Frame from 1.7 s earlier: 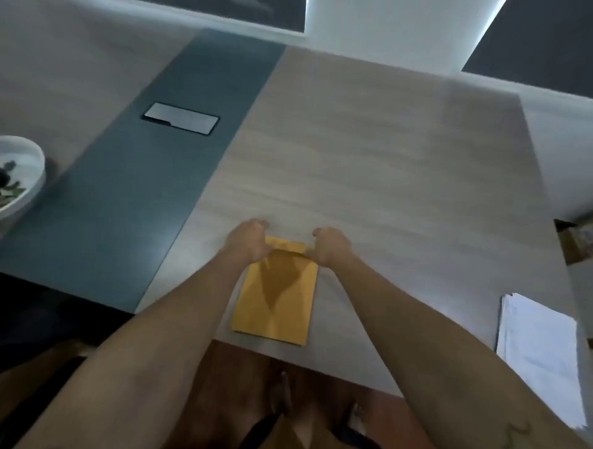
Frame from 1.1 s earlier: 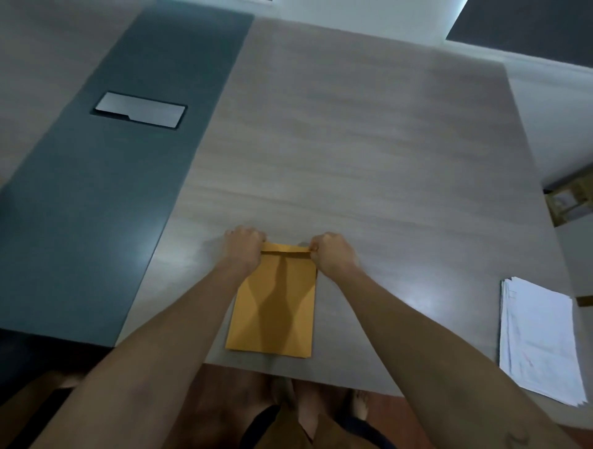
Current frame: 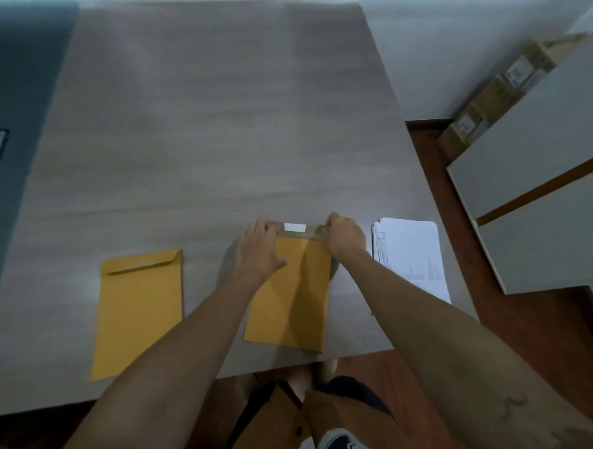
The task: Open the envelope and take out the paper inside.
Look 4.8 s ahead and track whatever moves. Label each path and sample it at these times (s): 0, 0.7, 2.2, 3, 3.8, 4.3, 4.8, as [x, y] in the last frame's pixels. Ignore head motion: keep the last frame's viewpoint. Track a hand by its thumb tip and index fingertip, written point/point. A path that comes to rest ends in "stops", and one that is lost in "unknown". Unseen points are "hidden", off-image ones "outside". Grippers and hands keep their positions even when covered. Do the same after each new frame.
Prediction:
yellow envelope: [290, 289] [305, 285] [300, 287] stops
bundle of printed white papers: [410, 261] [410, 261] [411, 271] [410, 271] [413, 267] [384, 225] [274, 216]
left hand: [287, 258]/[275, 234] [333, 247]/[316, 229] [387, 247]/[383, 224] [400, 254]/[380, 243] [398, 246]/[391, 240] [367, 214]/[363, 205] [267, 219]/[255, 209]
right hand: [332, 226]/[331, 225] [375, 216]/[382, 217] [415, 256]/[446, 249] [415, 257]/[447, 249] [420, 251]/[444, 248] [401, 215]/[406, 222] [305, 237]/[319, 234]

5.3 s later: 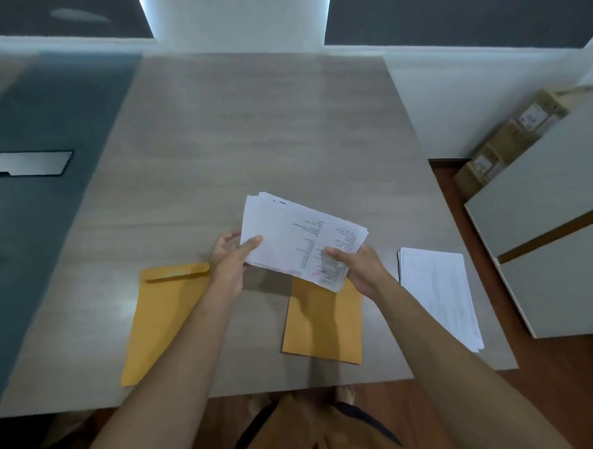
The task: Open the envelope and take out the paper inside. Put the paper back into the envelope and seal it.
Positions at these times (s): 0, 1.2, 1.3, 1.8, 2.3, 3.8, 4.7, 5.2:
yellow envelope: [322, 313] [322, 313] [322, 313] [322, 313] [317, 314] [291, 302] [308, 293] [311, 295]
bundle of printed white papers: [302, 241] [337, 276] [338, 276] [351, 258] [393, 228] [359, 263] [360, 269] [357, 282]
left hand: [263, 240]/[246, 233] [307, 291]/[306, 270] [306, 291]/[307, 272] [310, 267]/[292, 251] [319, 308]/[310, 256] [333, 319]/[317, 247] [348, 319]/[336, 243] [352, 322]/[342, 244]
right hand: [325, 253]/[326, 242] [352, 285]/[365, 272] [351, 284]/[364, 272] [366, 273]/[373, 263] [405, 241]/[410, 229] [369, 272]/[365, 262] [362, 259]/[360, 263] [353, 274]/[351, 277]

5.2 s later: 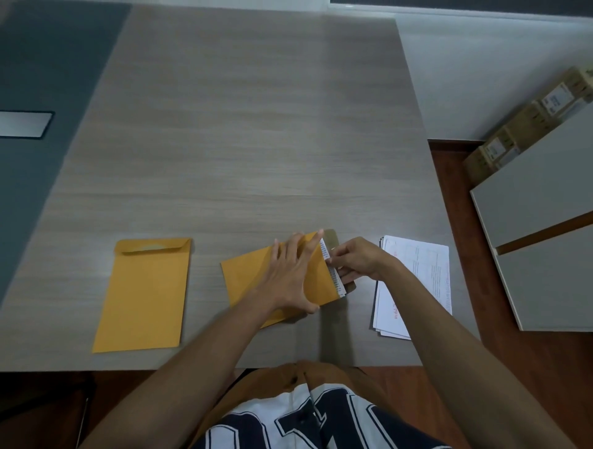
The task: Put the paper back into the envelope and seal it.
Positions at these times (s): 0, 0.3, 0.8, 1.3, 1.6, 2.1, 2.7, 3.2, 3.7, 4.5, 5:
yellow envelope: [281, 280] [278, 286] [272, 294] [261, 291] [262, 291] [265, 290] [264, 291] [263, 290] [271, 296] [282, 293] [279, 302]
small white adhesive backing strip: hidden hidden hidden [313, 266] [313, 262] [312, 261] [313, 262] [315, 267] [321, 250] [325, 194] [325, 194]
left hand: [321, 309]/[318, 230] [318, 315]/[318, 235] [312, 322]/[313, 243] [303, 305]/[293, 247] [306, 289]/[297, 245] [305, 288]/[297, 242] [305, 288]/[297, 243] [306, 288]/[297, 242] [301, 266]/[279, 236] [283, 263]/[267, 243] [266, 281]/[271, 262]
right hand: [329, 261]/[327, 263] [323, 273]/[316, 274] [317, 283]/[313, 282] [328, 267]/[327, 268] [316, 268]/[313, 250] [312, 265]/[312, 253] [309, 263]/[313, 255] [313, 266]/[317, 254] [322, 248]/[325, 244] [312, 278]/[318, 238] [316, 282]/[306, 260]

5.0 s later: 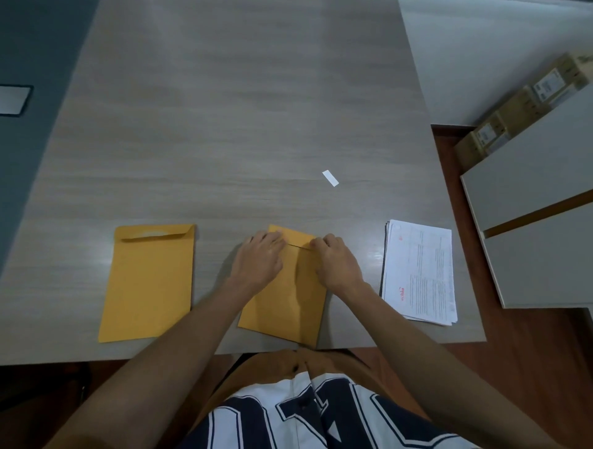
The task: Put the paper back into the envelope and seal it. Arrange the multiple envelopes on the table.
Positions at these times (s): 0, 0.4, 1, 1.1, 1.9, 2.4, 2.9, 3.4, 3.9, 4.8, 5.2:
yellow envelope: [288, 287] [288, 283] [290, 285] [290, 284] [292, 283] [296, 283] [305, 270] stops
yellow envelope: [149, 281] [149, 281] [149, 281] [149, 281] [149, 281] [149, 281] [149, 281] [149, 281] [150, 284] [148, 279] [192, 262]
left hand: [274, 266]/[278, 247] [274, 262]/[279, 233] [273, 256]/[279, 234] [278, 258]/[278, 237] [287, 262]/[288, 235] [281, 261]/[273, 234] [291, 262]/[272, 225] [194, 256]/[166, 235] [123, 279]/[97, 270] [103, 259]/[94, 260] [157, 241]/[150, 241]
right hand: [324, 266]/[314, 244] [308, 261]/[292, 234] [338, 277]/[324, 250] [337, 273]/[324, 252] [335, 280]/[324, 253] [317, 262]/[322, 240] [308, 253]/[321, 223] [217, 262]/[224, 249] [171, 272]/[181, 278] [171, 254]/[175, 253] [221, 238]/[225, 237]

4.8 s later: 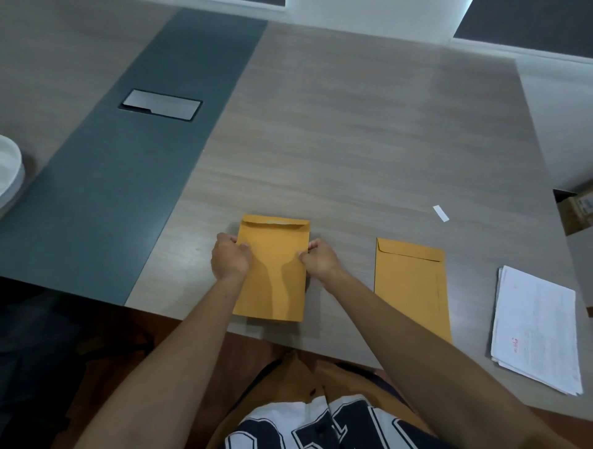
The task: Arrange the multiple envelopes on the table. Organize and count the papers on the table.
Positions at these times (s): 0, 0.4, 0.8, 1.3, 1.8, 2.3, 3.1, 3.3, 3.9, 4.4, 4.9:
yellow envelope: [412, 290] [412, 290] [412, 290] [405, 289] [400, 198] [393, 193] stops
yellow envelope: [272, 268] [310, 262] [379, 276] [456, 281] [452, 281] [429, 298] [399, 311] [399, 310] [388, 303] stops
left hand: [242, 242]/[234, 242] [285, 237]/[276, 236] [363, 246]/[356, 243] [393, 277]/[392, 258] [399, 241]/[394, 222] [388, 232]/[385, 226] [406, 293]/[395, 247] [411, 293]/[394, 253] [470, 287]/[461, 273] [517, 309]/[504, 306] [524, 306]/[510, 293]
right hand: [296, 250]/[303, 250] [343, 246]/[347, 246] [417, 265]/[420, 262] [491, 279]/[490, 272] [493, 270]/[492, 265] [466, 280]/[467, 274] [433, 305]/[448, 297] [435, 302]/[444, 292] [509, 301]/[516, 302] [538, 323]/[572, 329] [536, 324]/[573, 328]

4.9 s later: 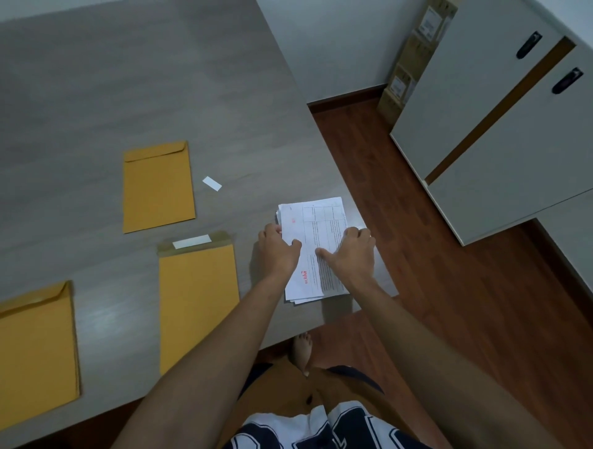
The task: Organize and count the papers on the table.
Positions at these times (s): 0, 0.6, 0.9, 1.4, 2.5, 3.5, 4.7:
bundle of printed papers with red stamp: [317, 249] [318, 247] [318, 247] [290, 238] [252, 219] [307, 239] [308, 242]
loose white paper sheets: hidden hidden hidden hidden [204, 254] [244, 240] [252, 243]
left hand: [296, 238]/[282, 233] [298, 237]/[290, 230] [298, 237]/[290, 226] [269, 230]/[264, 219] [213, 230]/[221, 226] [244, 233]/[202, 234] [252, 246]/[227, 227]
right hand: [316, 246]/[347, 231] [317, 246]/[347, 231] [318, 246]/[347, 230] [296, 223]/[319, 214] [269, 207]/[279, 201] [319, 227]/[327, 223] [322, 223]/[324, 224]

